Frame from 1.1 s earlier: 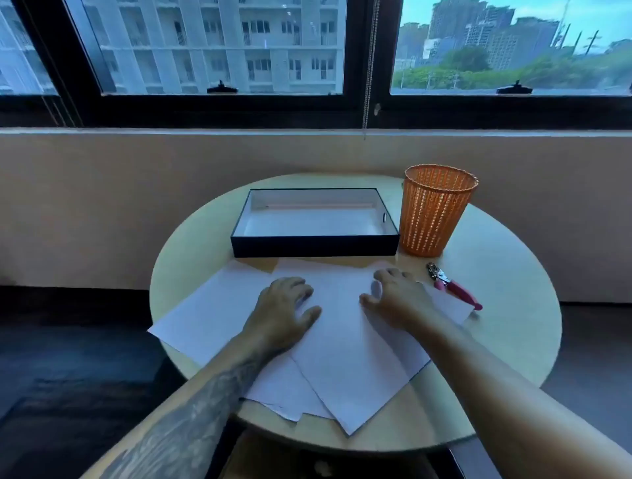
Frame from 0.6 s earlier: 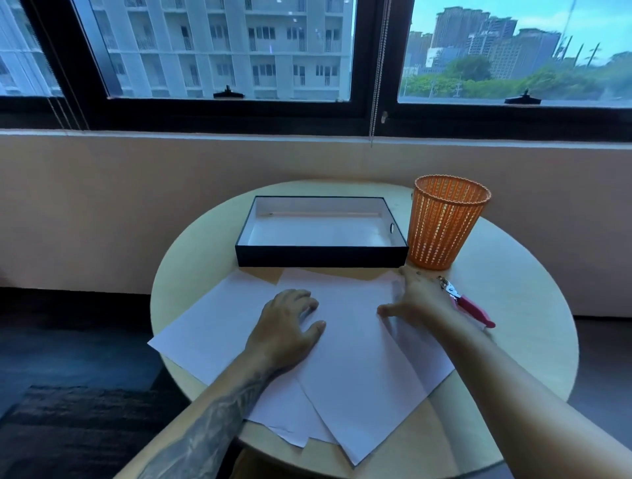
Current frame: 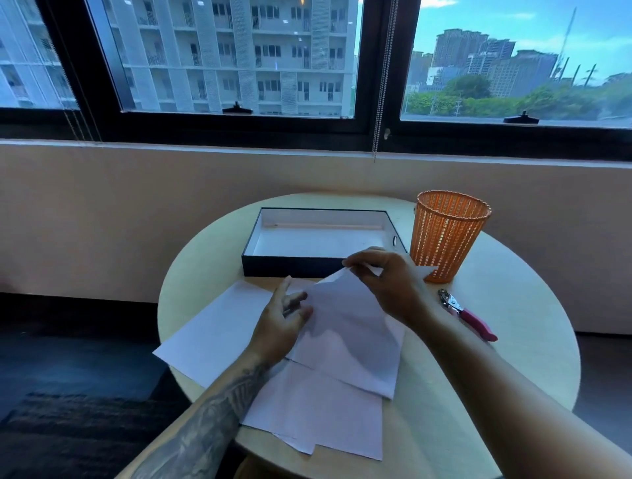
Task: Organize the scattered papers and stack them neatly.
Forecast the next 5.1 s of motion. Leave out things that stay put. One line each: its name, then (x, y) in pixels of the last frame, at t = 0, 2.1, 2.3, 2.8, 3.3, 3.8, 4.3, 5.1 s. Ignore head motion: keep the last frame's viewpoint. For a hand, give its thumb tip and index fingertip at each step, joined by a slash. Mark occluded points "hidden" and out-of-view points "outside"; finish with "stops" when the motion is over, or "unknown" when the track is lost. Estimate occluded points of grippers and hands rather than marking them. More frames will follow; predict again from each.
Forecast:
stack of white paper: (351, 331) (318, 325) (324, 316) (325, 310) (323, 250) (324, 253) (293, 248) (247, 274)
loose white paper sheets: (229, 346) (229, 346) (229, 346) (229, 346) (229, 346) (229, 346) (229, 346) (322, 368)
left hand: (312, 308)/(289, 278) (264, 298)/(268, 299) (275, 291)/(278, 285) (277, 290)/(279, 277) (271, 259)/(274, 250) (276, 272)/(280, 260) (248, 269)/(253, 264) (211, 295)/(216, 292)
right hand: (352, 264)/(344, 260) (402, 278)/(390, 269) (397, 273)/(385, 269) (377, 271)/(376, 262) (380, 246)/(381, 240) (364, 265)/(364, 254) (364, 260)/(359, 254) (366, 328)/(368, 305)

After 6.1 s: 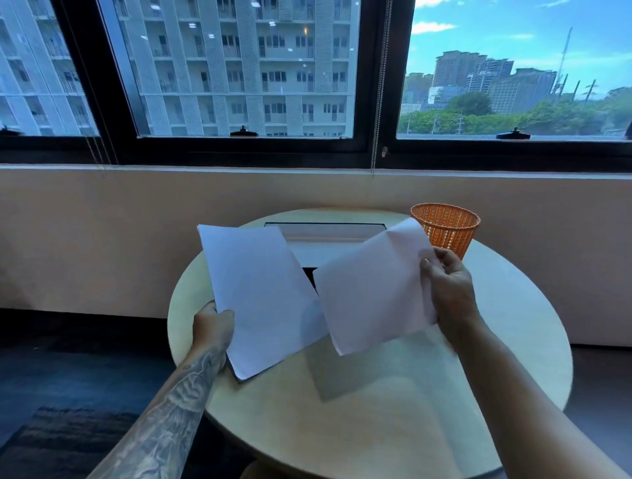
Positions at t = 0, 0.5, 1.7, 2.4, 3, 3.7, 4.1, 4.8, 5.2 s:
stack of white paper: (262, 294) (306, 296) (347, 242) (331, 237) (339, 256) (340, 284) (344, 277) (324, 267) (299, 266)
loose white paper sheets: (375, 288) (342, 302) hidden hidden hidden hidden hidden hidden hidden
left hand: (228, 317)/(234, 316) (282, 321)/(285, 322) (296, 264)/(299, 255) (310, 278)/(310, 269) (269, 245)/(274, 239) (275, 290)/(280, 283) (274, 275)/(276, 268) (337, 307)/(333, 305) (319, 304)/(317, 300)
right hand: (423, 259)/(418, 251) (380, 280)/(377, 274) (399, 267)/(398, 255) (371, 302)/(372, 290) (415, 264)/(407, 257) (398, 302)/(396, 290) (394, 297)/(390, 298) (361, 312)/(355, 308) (418, 313)/(433, 301)

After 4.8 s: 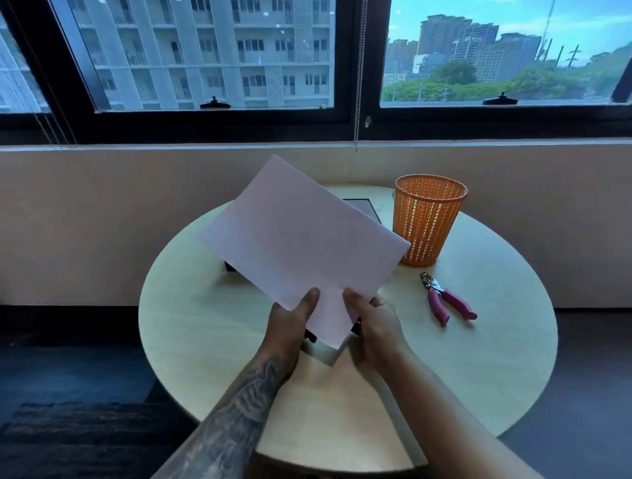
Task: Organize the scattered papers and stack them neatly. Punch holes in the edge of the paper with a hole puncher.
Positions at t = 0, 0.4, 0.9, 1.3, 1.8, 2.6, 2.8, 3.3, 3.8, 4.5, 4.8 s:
stack of white paper: (304, 247) (277, 247) (268, 248) (262, 251) (261, 252) (261, 252) (262, 251) (262, 250) (260, 248) (242, 235) (244, 239)
pink-handled hole puncher: (442, 297) (442, 297) (379, 297) (320, 316) (296, 329) (282, 353) (288, 355) (281, 359) (297, 356) (304, 341) (307, 341)
left hand: (319, 289)/(315, 287) (300, 287)/(298, 283) (294, 287)/(291, 287) (288, 284)/(286, 286) stops
right hand: (345, 293)/(339, 289) (404, 291)/(419, 277) (397, 309)/(399, 296) (381, 313)/(354, 320) (363, 302)/(339, 334) (347, 314)/(350, 350) (345, 318)/(353, 353) (334, 322)/(349, 358) (333, 323)/(352, 358) (319, 317)/(352, 341) (318, 318)/(352, 343)

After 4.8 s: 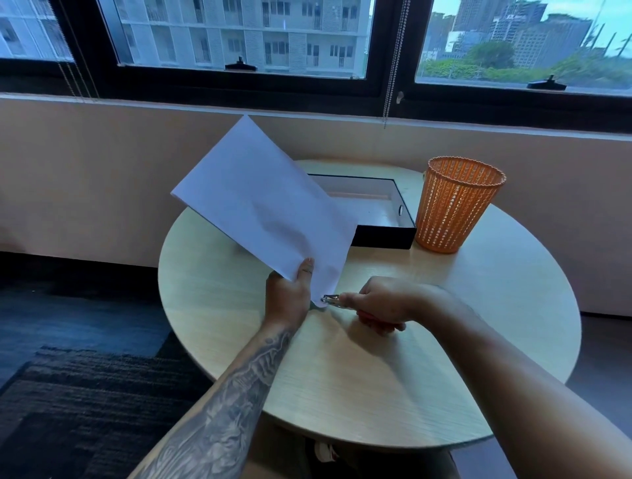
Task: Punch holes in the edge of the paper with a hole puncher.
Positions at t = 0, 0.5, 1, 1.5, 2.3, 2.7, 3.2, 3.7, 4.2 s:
stack of white paper: (269, 207) (269, 206) (282, 248) (290, 253) (311, 246) (309, 245) (302, 243) stops
pink-handled hole puncher: (362, 311) (353, 309) (399, 290) (418, 307) (418, 307) (418, 307) (399, 302) (387, 303) (368, 309)
left hand: (309, 258)/(309, 260) (310, 257)/(310, 261) (308, 257)/(303, 261) (303, 268)/(301, 262) (342, 274)/(347, 299) (330, 272)/(336, 294) (321, 271)/(325, 286) (319, 268)/(322, 284) (321, 265)/(326, 278)
right hand: (338, 294)/(370, 322) (337, 293)/(369, 323) (389, 290)/(403, 299) (367, 279)/(376, 280) (335, 271)/(343, 285) (332, 271)/(335, 282) (392, 307)/(404, 299) (383, 295)/(366, 312) (362, 289)/(346, 317)

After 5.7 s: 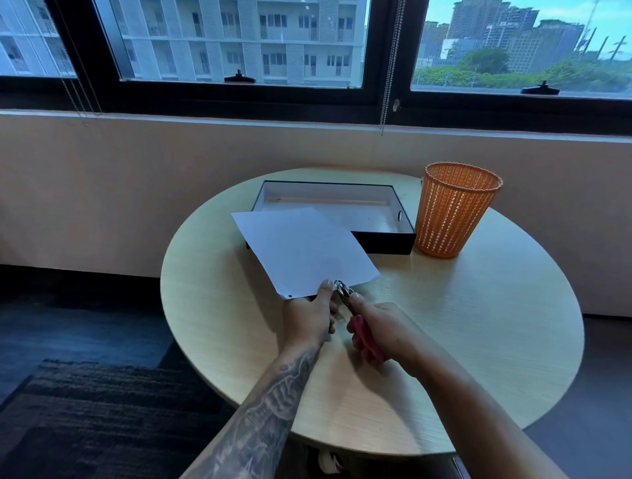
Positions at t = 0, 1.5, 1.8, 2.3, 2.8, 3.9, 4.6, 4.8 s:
stack of white paper: (304, 250) (317, 261) (316, 261) (317, 259) (314, 262) (312, 255) stops
pink-handled hole puncher: (358, 318) (409, 312) (423, 335) (423, 335) (423, 335) (417, 318) (406, 316) (405, 313)
left hand: (329, 280)/(335, 306) (329, 285)/(336, 305) (326, 285)/(332, 305) (329, 274)/(344, 300) (361, 283)/(372, 304) (358, 265)/(369, 284) stops
right hand: (350, 291)/(349, 331) (397, 314)/(416, 315) (396, 272)/(399, 286) (378, 285)/(381, 288) (374, 285)/(375, 290) (408, 307)/(384, 321) (395, 294)/(374, 318) (393, 292)/(372, 317)

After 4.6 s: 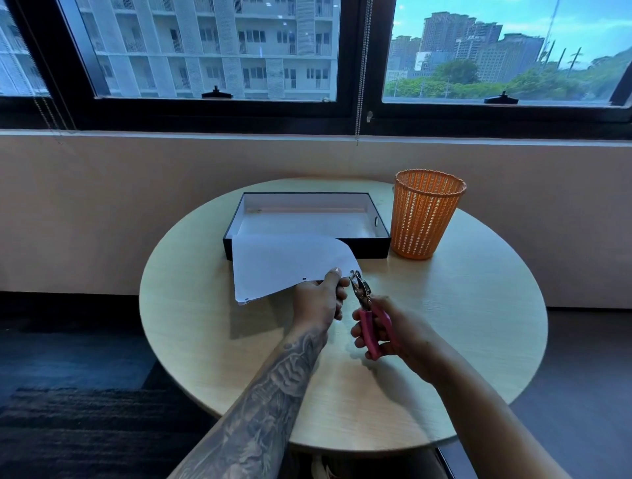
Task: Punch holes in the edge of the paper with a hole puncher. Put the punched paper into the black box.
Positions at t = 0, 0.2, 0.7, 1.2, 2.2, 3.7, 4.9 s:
stack of white paper: (291, 262) (291, 262) (292, 264) (289, 265) (292, 264) (295, 275) (334, 184)
pink-handled hole puncher: (369, 312) (368, 310) (364, 313) (363, 319) (364, 328) hidden (402, 313)
left hand: (336, 270)/(349, 287) (336, 270)/(349, 286) (338, 272)/(350, 289) (336, 278)/(348, 297) (337, 288)/(347, 308) (337, 307)/(344, 331) (287, 198)/(293, 190)
right hand: (370, 296)/(351, 320) (368, 293)/(349, 319) (360, 288)/(351, 325) (358, 291)/(354, 331) (353, 295)/(359, 337) (330, 263)/(329, 268) (371, 211)/(369, 197)

